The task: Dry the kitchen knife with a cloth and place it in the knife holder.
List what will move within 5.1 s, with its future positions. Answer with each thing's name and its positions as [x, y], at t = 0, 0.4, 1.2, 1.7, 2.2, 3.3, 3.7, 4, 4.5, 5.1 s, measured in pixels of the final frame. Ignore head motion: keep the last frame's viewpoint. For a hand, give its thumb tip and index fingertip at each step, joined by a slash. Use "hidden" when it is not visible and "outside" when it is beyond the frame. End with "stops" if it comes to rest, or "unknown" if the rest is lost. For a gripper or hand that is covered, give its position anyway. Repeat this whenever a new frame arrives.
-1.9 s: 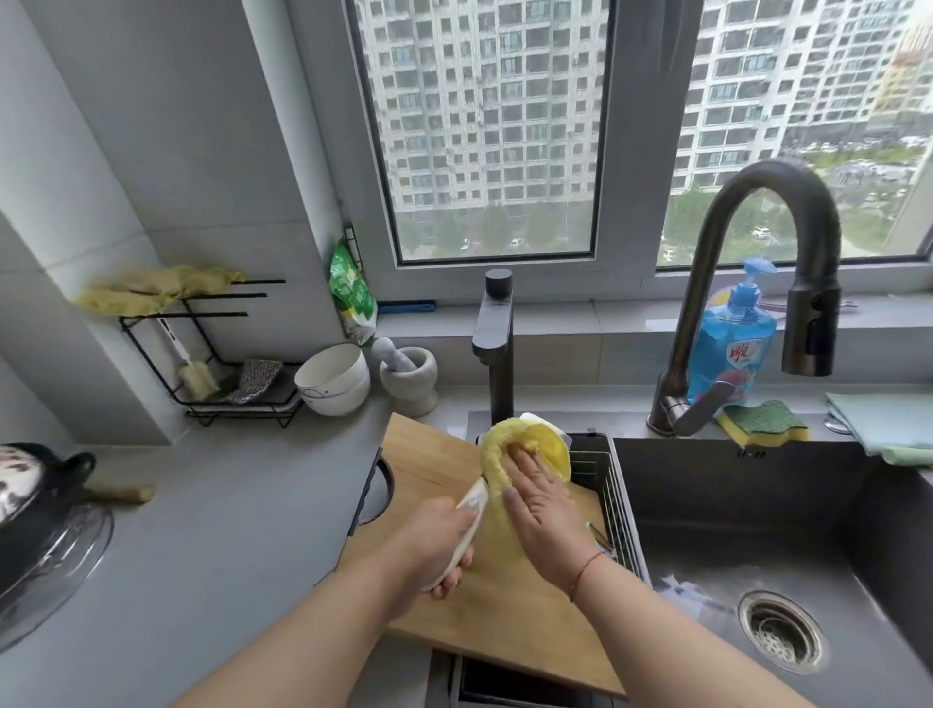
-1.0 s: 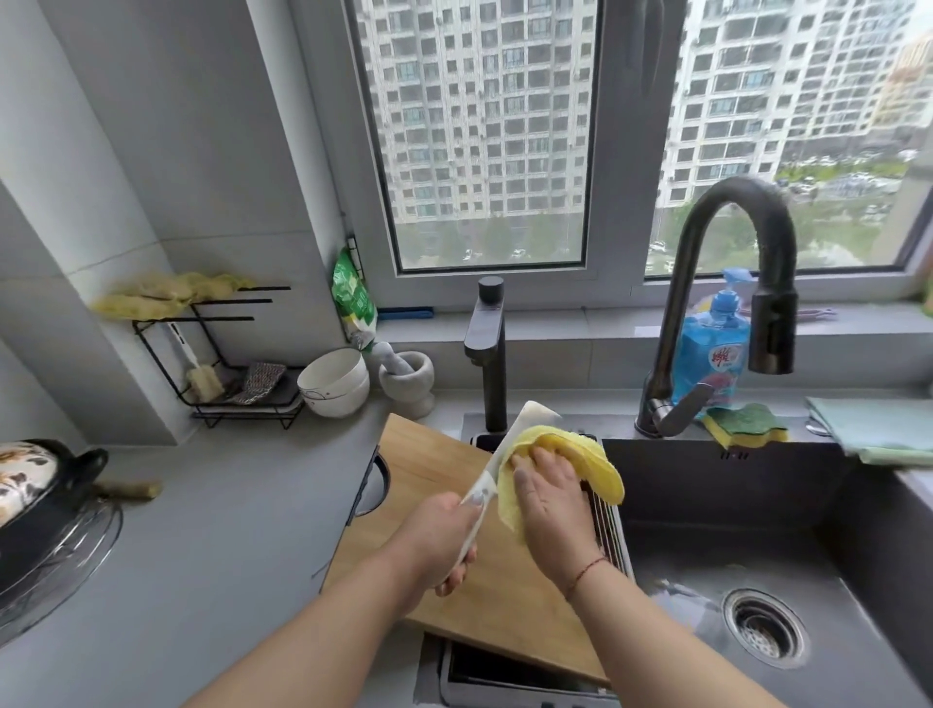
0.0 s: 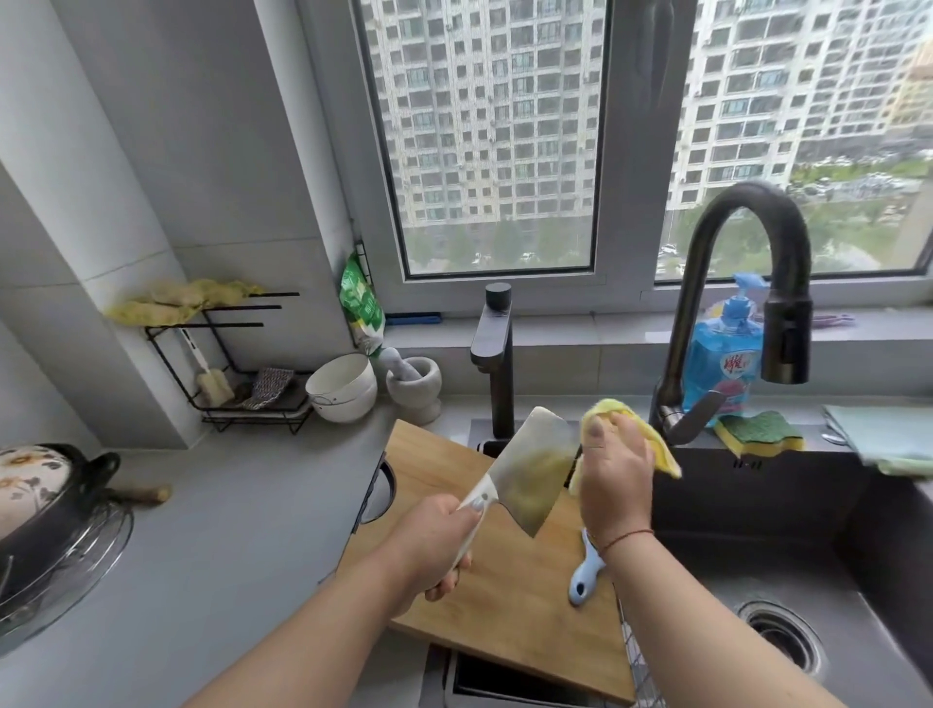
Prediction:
white-handled cleaver knife: [518, 476] [528, 489] [515, 469] [469, 503] [483, 451] [476, 484] [436, 489] [414, 495] [235, 439] outside
yellow cloth: [624, 431] [615, 465] [529, 520] [584, 486] [486, 483] [555, 505] [567, 517] stops
left hand: [475, 499]/[476, 529] [473, 513]/[475, 552] [463, 498]/[463, 545] [414, 518]/[408, 561] [414, 442]/[469, 507] [428, 523]/[433, 497] [408, 501]/[392, 517] [389, 484]/[395, 502] [232, 414]/[218, 384] unknown
right hand: [597, 416]/[579, 426] [670, 402]/[609, 417] [609, 450]/[520, 465] [647, 459]/[585, 443] [448, 485]/[412, 500] [561, 456]/[545, 487] [451, 528]/[460, 468] [409, 515]/[409, 486] [217, 466]/[248, 439] outside

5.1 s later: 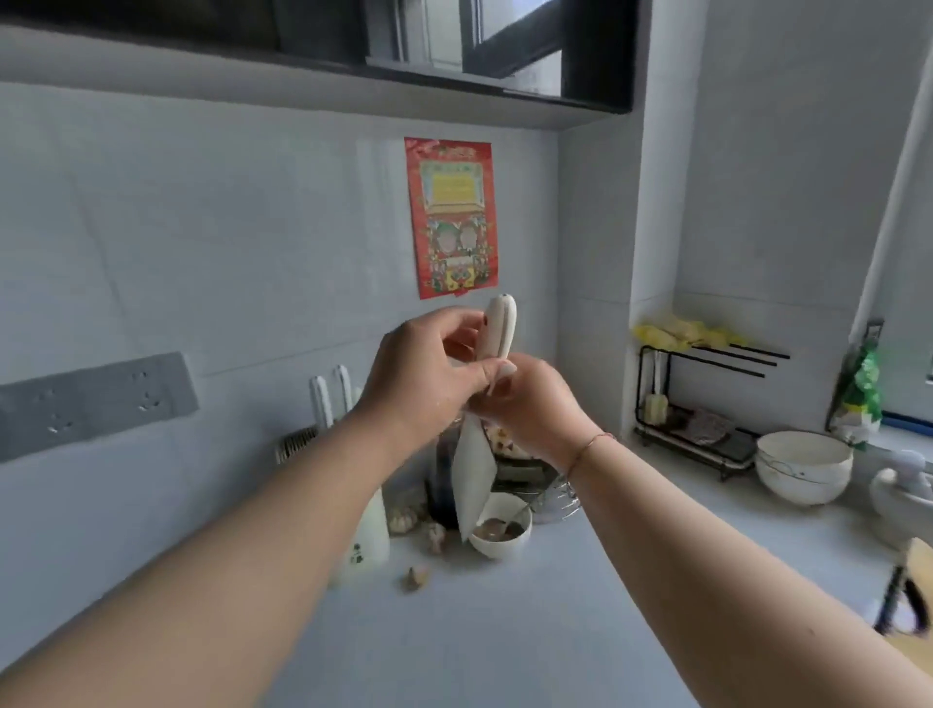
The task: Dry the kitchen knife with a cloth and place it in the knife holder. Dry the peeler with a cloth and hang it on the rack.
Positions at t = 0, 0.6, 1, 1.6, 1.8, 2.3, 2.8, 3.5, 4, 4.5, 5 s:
white-handled cleaver knife: [477, 431] [272, 365] [272, 378] [292, 409] [294, 409] [294, 411] [294, 411] hidden hidden hidden hidden
left hand: [514, 363]/[497, 323] [285, 319]/[269, 286] [285, 332]/[271, 303] [301, 394]/[295, 378] [305, 408]/[297, 393] [305, 417]/[277, 415] [380, 436]/[365, 460] [776, 532]/[756, 541] outside outside outside
right hand: [455, 397]/[470, 388] [258, 345]/[260, 327] [260, 353]/[265, 337] [310, 398]/[292, 370] [333, 398]/[302, 365] [299, 400]/[299, 370] [354, 392]/[353, 380] [800, 463]/[792, 460] outside outside outside

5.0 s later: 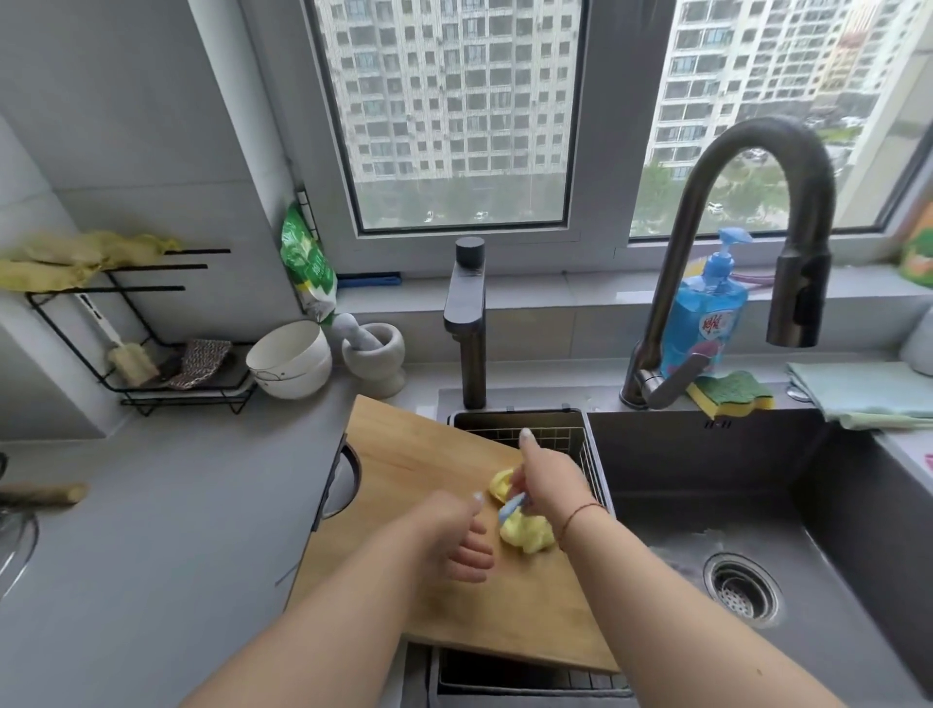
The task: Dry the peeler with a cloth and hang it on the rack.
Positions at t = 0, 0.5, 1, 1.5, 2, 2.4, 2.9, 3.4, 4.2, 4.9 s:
yellow cloth: [523, 523] [532, 501] [472, 455] [468, 445] [477, 405] [485, 421] [420, 435] [466, 431] [446, 460] [515, 513]
light blue peeler: [512, 507] [445, 510] [456, 506] [446, 468] [425, 443] [421, 431] [406, 488] [413, 415] [411, 464] [417, 445]
left hand: [480, 498]/[490, 534] [447, 489]/[461, 497] [457, 489]/[470, 500] [442, 472]/[442, 482] [415, 458]/[440, 441] [402, 449]/[422, 424] [376, 400]/[449, 415] [412, 432]/[425, 435] [416, 457]/[443, 449] [390, 455]/[406, 448]
right hand: [525, 433]/[508, 488] [525, 490]/[528, 478] [454, 462]/[457, 431] [458, 445]/[461, 416] [477, 387]/[477, 369] [519, 379]/[514, 375] [410, 429]/[412, 412] [482, 385]/[480, 385] [439, 437]/[450, 432] [506, 470]/[517, 476]

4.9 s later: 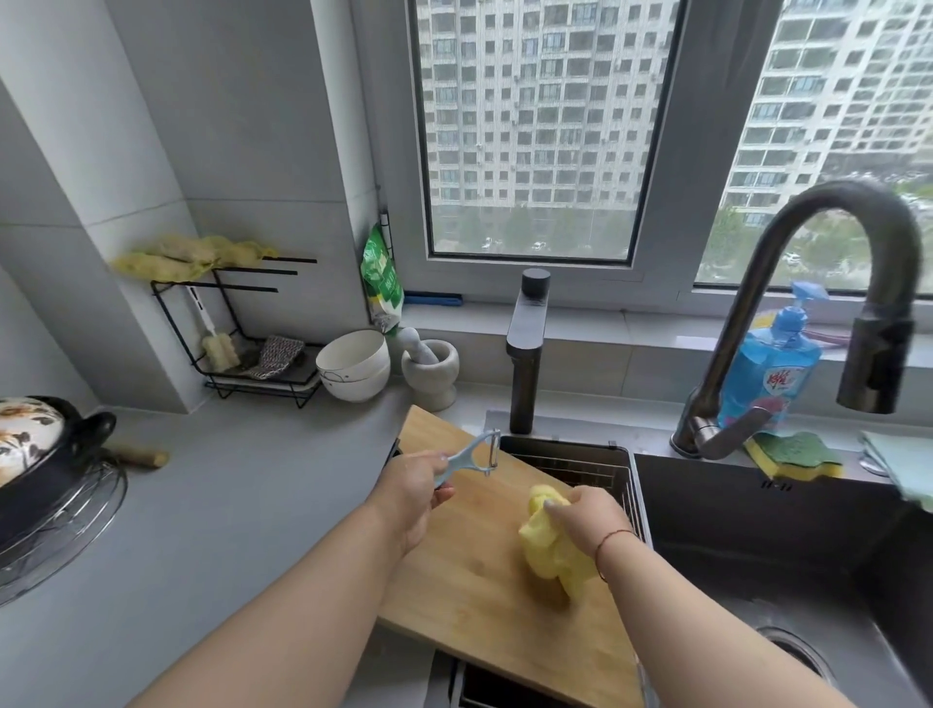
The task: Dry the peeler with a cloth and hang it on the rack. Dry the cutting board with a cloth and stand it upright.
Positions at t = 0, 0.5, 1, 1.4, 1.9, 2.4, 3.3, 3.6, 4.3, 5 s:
yellow cloth: [554, 540] [546, 555] hidden hidden hidden hidden hidden hidden [524, 536] [539, 532]
light blue peeler: [466, 458] [440, 452] [371, 387] [311, 338] [289, 316] [279, 317] [249, 320] stops
wooden cutting board: [503, 562] [503, 562] [503, 562] [503, 562] hidden hidden hidden hidden [462, 515] [456, 541]
left hand: [440, 464]/[454, 460] [428, 462]/[432, 418] [373, 389]/[375, 388] [310, 336]/[318, 342] [287, 311]/[291, 314] [275, 305]/[278, 313] [214, 294]/[238, 326] [225, 324]/[240, 346] [400, 446]/[410, 480] [378, 432]/[388, 476]
right hand: [547, 497]/[557, 506] [449, 457]/[449, 429] [371, 404]/[383, 396] [305, 351]/[315, 350] [286, 323]/[290, 323] [275, 321]/[280, 318] [249, 315]/[262, 323] [283, 308]/[285, 317] [524, 465]/[530, 478] [552, 501]/[554, 510]

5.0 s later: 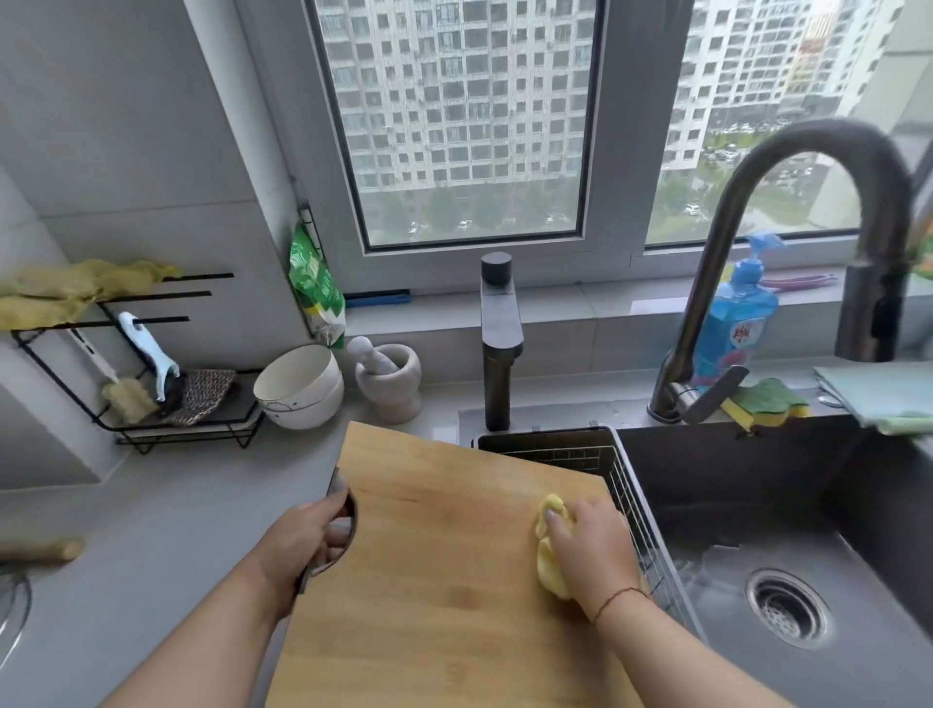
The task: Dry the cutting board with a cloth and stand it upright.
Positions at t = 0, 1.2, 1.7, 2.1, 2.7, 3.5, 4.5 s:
yellow cloth: [553, 547] [554, 500] [492, 482] [618, 453] [640, 470] [674, 522] [476, 540]
wooden cutting board: [466, 584] [562, 557] [555, 551] stops
left hand: [347, 468]/[367, 514] [416, 492]/[419, 510] [428, 512]/[418, 492] [438, 508]/[417, 486] [452, 503]/[427, 482] [444, 497]/[426, 481] [402, 478]/[410, 487]
right hand: [553, 503]/[555, 510] [549, 460]/[556, 462] [451, 487]/[439, 475] [597, 440]/[595, 431] [630, 479]/[616, 458] [665, 526]/[653, 513] [420, 577]/[406, 563]

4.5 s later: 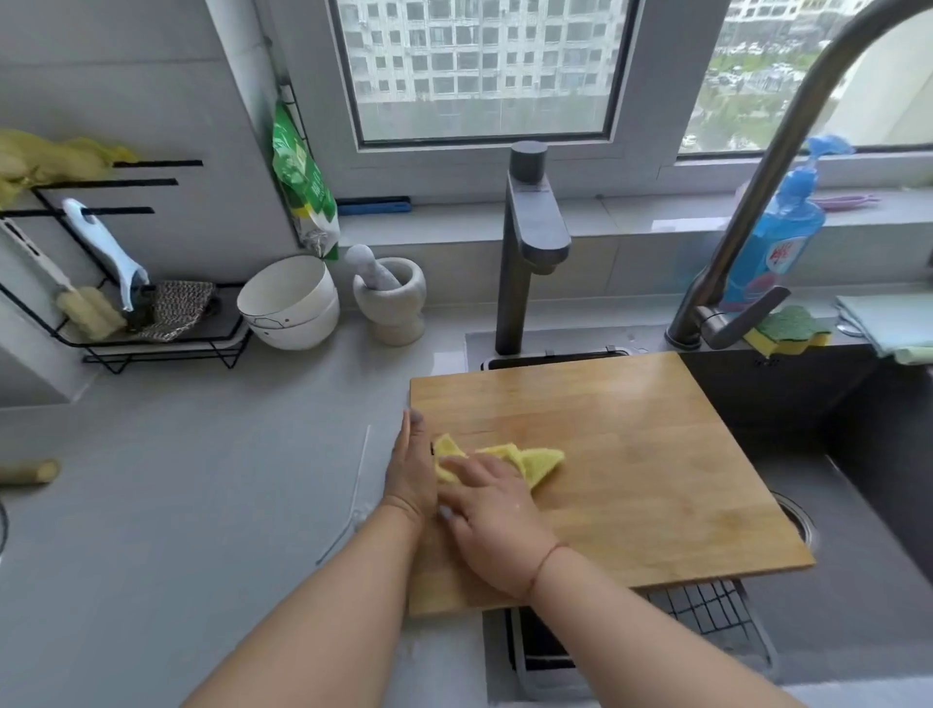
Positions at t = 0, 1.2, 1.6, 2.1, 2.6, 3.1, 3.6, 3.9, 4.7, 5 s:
yellow cloth: [496, 463] [668, 390] [700, 408] [723, 378] [733, 352] [837, 379] [837, 440] [824, 458] [662, 521] [631, 519]
wooden cutting board: [586, 474] [586, 474] [590, 474] [603, 450] [614, 456] [785, 545] [699, 541] [642, 544] [657, 559] [661, 568]
left hand: [418, 399]/[418, 410] [468, 439]/[433, 410] [448, 416]/[408, 411] [413, 354]/[387, 377] [326, 322]/[322, 364] [260, 347]/[329, 373] [359, 521]/[366, 492] [371, 552]/[401, 539] [420, 573]/[446, 569] [428, 567]/[447, 589]
right hand: [439, 499]/[421, 486] [671, 378]/[656, 370] [700, 391]/[701, 385] [726, 361]/[729, 348] [752, 327]/[747, 316] [884, 331]/[861, 328] [841, 401]/[807, 399] [792, 402]/[778, 405] [644, 506]/[627, 490] [576, 522]/[560, 512]

